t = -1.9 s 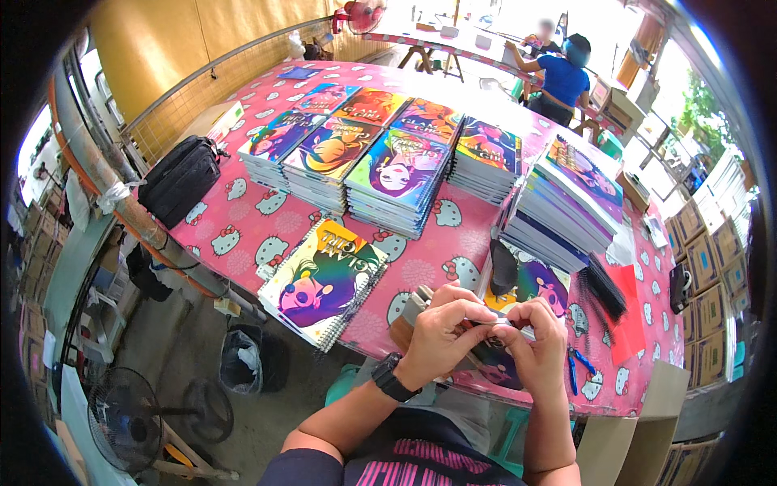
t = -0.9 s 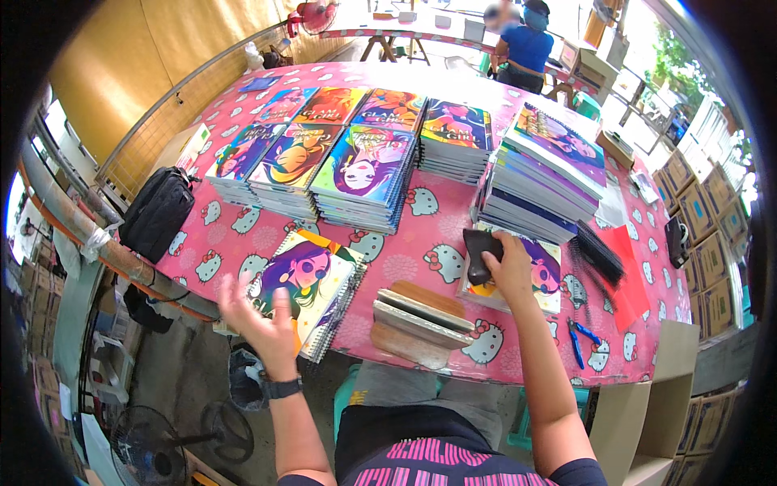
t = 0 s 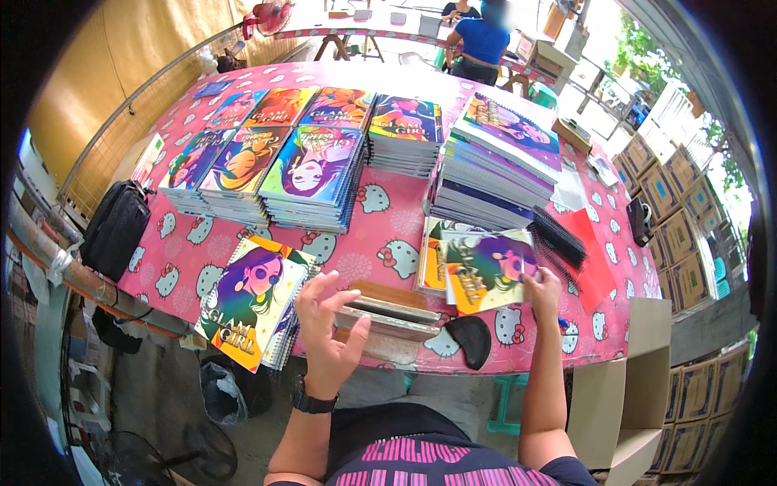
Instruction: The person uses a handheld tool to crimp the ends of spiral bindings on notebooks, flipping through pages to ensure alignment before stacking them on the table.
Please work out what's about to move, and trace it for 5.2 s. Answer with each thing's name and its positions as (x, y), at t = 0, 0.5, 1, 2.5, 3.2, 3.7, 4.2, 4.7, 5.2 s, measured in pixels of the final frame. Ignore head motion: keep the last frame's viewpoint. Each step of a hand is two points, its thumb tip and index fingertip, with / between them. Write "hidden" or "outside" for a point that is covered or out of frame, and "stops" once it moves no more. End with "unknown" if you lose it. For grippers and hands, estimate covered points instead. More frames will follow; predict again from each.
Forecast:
Glam Girl notebook: (490, 269) (431, 307) (397, 306) (395, 316) (380, 315) (373, 317) (378, 312) (385, 312) (378, 319)
black rubber pad tool: (470, 340) (470, 340) (470, 340) (470, 340) (470, 340) (470, 340) (460, 333) (467, 316) (459, 323)
wooden slotted notebook holder: (386, 321) (386, 321) (386, 321) (386, 321) (386, 321) (356, 324) stops
black spiral coil: hidden hidden hidden (486, 334) (474, 352) (465, 344) (456, 335) (446, 326) (468, 352)
left hand: (368, 322)/(355, 297) (352, 300)/(346, 275) (332, 302)/(319, 268) (460, 333)/(456, 311) (448, 349)/(452, 332) (452, 356)/(453, 345) (459, 354)/(454, 338) (430, 346)/(423, 322) (434, 344)/(421, 328)
right hand: (522, 273)/(530, 279) (459, 327)/(466, 312) (455, 330)/(452, 309) (475, 335)/(472, 318) (465, 356)/(461, 342) (479, 335)/(479, 308) (448, 366)/(453, 322) (487, 341)/(465, 321) (485, 340)/(464, 319)

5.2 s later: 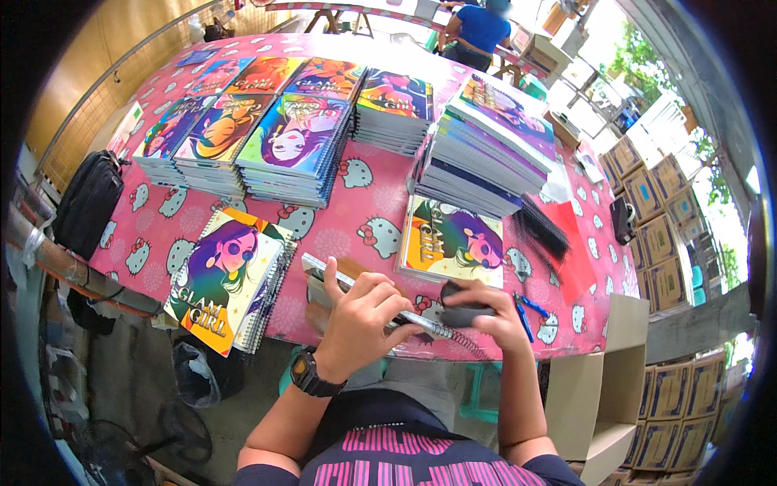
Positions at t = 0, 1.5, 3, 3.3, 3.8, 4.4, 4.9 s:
Glam Girl notebook: (374, 300) (370, 296) (365, 297) (358, 293) (348, 286) (363, 296) (369, 297)
black rubber pad tool: (463, 307) (511, 318) (457, 302) (441, 293) (416, 279) (399, 292) (383, 266)
black spiral coil: (455, 337) (461, 339) (443, 335) (431, 330) (413, 314) (404, 320) (394, 310)
left hand: (419, 327)/(407, 310) (435, 340)/(442, 326) (402, 325)/(399, 308) (393, 321)/(393, 289) (359, 295)/(262, 247) (328, 279)/(293, 244) (310, 268)/(305, 247)
right hand: (475, 325)/(450, 302) (486, 363)/(510, 302) (466, 323)/(442, 303) (446, 318)/(429, 297) (429, 294)/(407, 281) (402, 285)/(393, 276) (392, 274)/(385, 261)

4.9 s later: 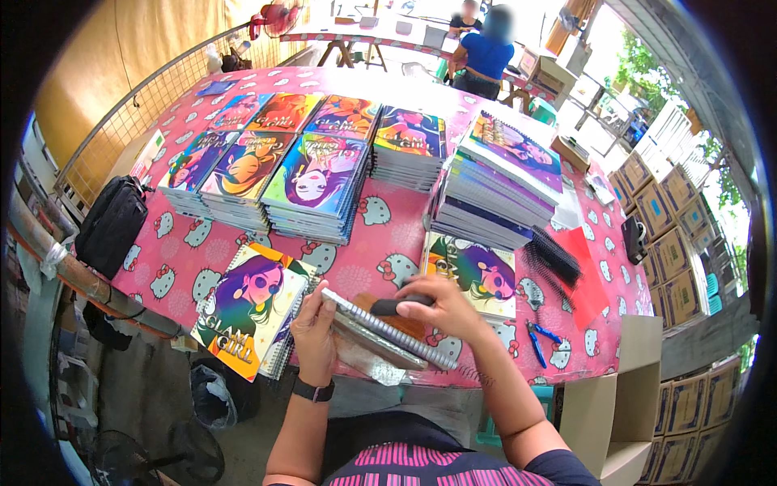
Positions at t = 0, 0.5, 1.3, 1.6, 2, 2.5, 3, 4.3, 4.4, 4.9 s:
Glam Girl notebook: (387, 332) (394, 332) (437, 356) (438, 353) (432, 360) (441, 358) (201, 264) (252, 310) stops
Glam Girl notebook: (471, 273) (471, 273) (471, 273) (471, 273) (471, 273) (471, 273) (471, 273) (448, 293) stops
black rubber pad tool: (401, 305) (387, 297) (462, 285) (468, 285) (468, 285) (468, 285) (468, 285) (463, 314) (468, 311) (541, 300)
wooden slotted notebook holder: (376, 344) (376, 344) (376, 344) (376, 344) (376, 344) (376, 344) (376, 344) (376, 344) (376, 344) (400, 343)
black spiral coil: (410, 344) (400, 332) (448, 357) (447, 353) (439, 358) (449, 352) (183, 220) (293, 325) stops
left hand: (332, 305)/(327, 285) (336, 304)/(330, 285) (393, 332)/(401, 313) (394, 327)/(400, 309) (412, 351)/(412, 340) (442, 351)/(439, 338) (97, 270)/(106, 253) (356, 321)/(368, 296) (373, 337)/(382, 305) (397, 364)/(400, 335)
right hand: (408, 312)/(402, 299) (395, 307)/(383, 297) (470, 315)/(479, 281) (588, 310)/(579, 302) (417, 363)/(430, 341) (442, 356)/(451, 342) (534, 324)/(538, 307) (447, 334)/(471, 298) (456, 323)/(479, 292) (500, 293)/(526, 282)

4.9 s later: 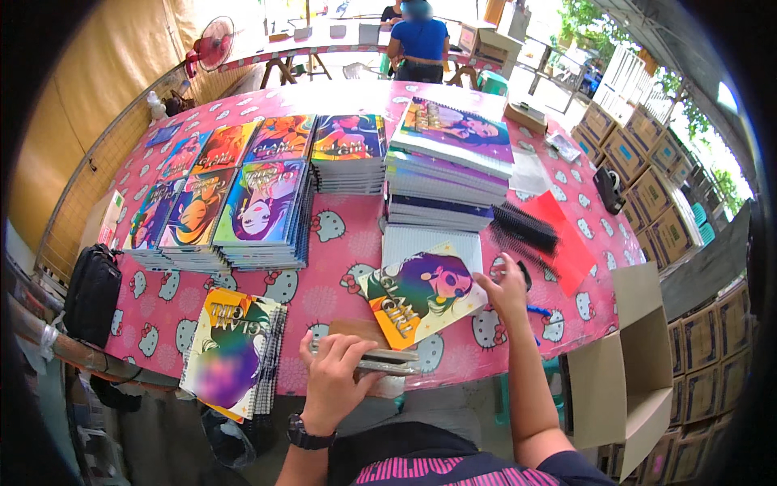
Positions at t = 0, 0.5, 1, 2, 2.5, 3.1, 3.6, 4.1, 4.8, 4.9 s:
Glam Girl notebook: (422, 294) (478, 274) (388, 334) (363, 356) (368, 356) (361, 352) (360, 352) (357, 355) (353, 355) (360, 354)
black rubber pad tool: (522, 276) (518, 281) (513, 287) (513, 287) (513, 287) (513, 287) (513, 287) (514, 281) (489, 314) (466, 325)
wooden slotted notebook holder: (370, 357) (352, 374) stops
black spiral coil: hidden hidden hidden (516, 240) (538, 234) (464, 351) (464, 361) (460, 370) (472, 365) (460, 364)
left hand: (378, 376)/(373, 346) (381, 352)/(343, 308) (318, 348)/(283, 324) (299, 336)/(301, 328) (294, 334)/(272, 307) (419, 361)/(420, 343) (428, 358)/(425, 344) (436, 367)/(435, 351) (433, 365)/(429, 344) (431, 367)/(427, 347)
right hand: (478, 277)/(504, 260) (527, 285)/(537, 278) (444, 362)/(450, 341) (510, 253)/(517, 249) (547, 225)/(547, 218) (461, 357)/(448, 343) (458, 362)/(448, 344) (507, 297)/(519, 268) (516, 331)/(477, 303) (506, 338)/(457, 320)

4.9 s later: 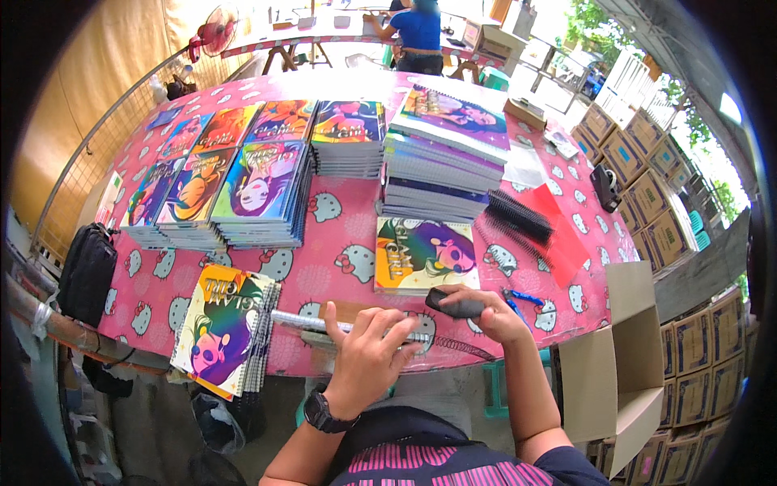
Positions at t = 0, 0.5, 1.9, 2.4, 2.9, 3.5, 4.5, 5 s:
Glam Girl notebook: (350, 329) (349, 331) (370, 327) (372, 325) (385, 322) (378, 335) (227, 328) (213, 331)
black rubber pad tool: (455, 304) (434, 340) (372, 306) (341, 294) (402, 261) (376, 270) (403, 254) (500, 260)
black spiral coil: (449, 344) (408, 343) (415, 330) (384, 326) (386, 318) (368, 321) (193, 308) (182, 318)
left hand: (420, 346)/(416, 326) (383, 346)/(373, 316) (305, 321)/(297, 299) (310, 319)/(301, 296) (321, 320)/(314, 304) (365, 329)/(358, 315) (176, 352)/(171, 341) (160, 355)/(145, 352)
right hand: (494, 317)/(446, 301) (438, 341)/(415, 325) (380, 310)/(362, 304) (358, 298)/(346, 293) (401, 287)/(402, 253) (369, 334)/(352, 304) (424, 275)/(421, 253) (500, 269)/(505, 258)

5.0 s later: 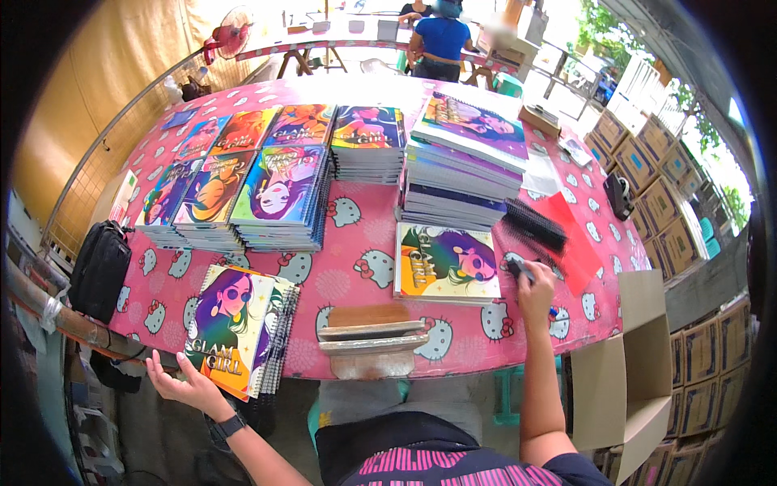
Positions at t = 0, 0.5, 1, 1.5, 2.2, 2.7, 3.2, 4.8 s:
Glam Girl notebook: (448, 262) (473, 265) (407, 320) (371, 332) (369, 331) (373, 326) (373, 328) (372, 333)
black rubber pad tool: (518, 267) (523, 267) (532, 266) (532, 266) (532, 266) (532, 266) (532, 266) (446, 334)
black spiral coil: hidden hidden hidden hidden (553, 239) (473, 336) (466, 344) (444, 358)
left hand: (175, 352)/(159, 349) (321, 332)/(302, 312) (333, 339)/(326, 320) (299, 317)/(300, 302) (423, 343)/(399, 302) (438, 345)/(430, 331) (443, 346)/(440, 327) (402, 353)/(399, 327)
right hand: (518, 277)/(523, 266) (517, 274)/(523, 270) (450, 329)/(452, 315) (464, 303)/(459, 280) (573, 220)/(579, 202) (470, 343)/(465, 329) (465, 348)/(456, 320) (456, 356)/(439, 335)

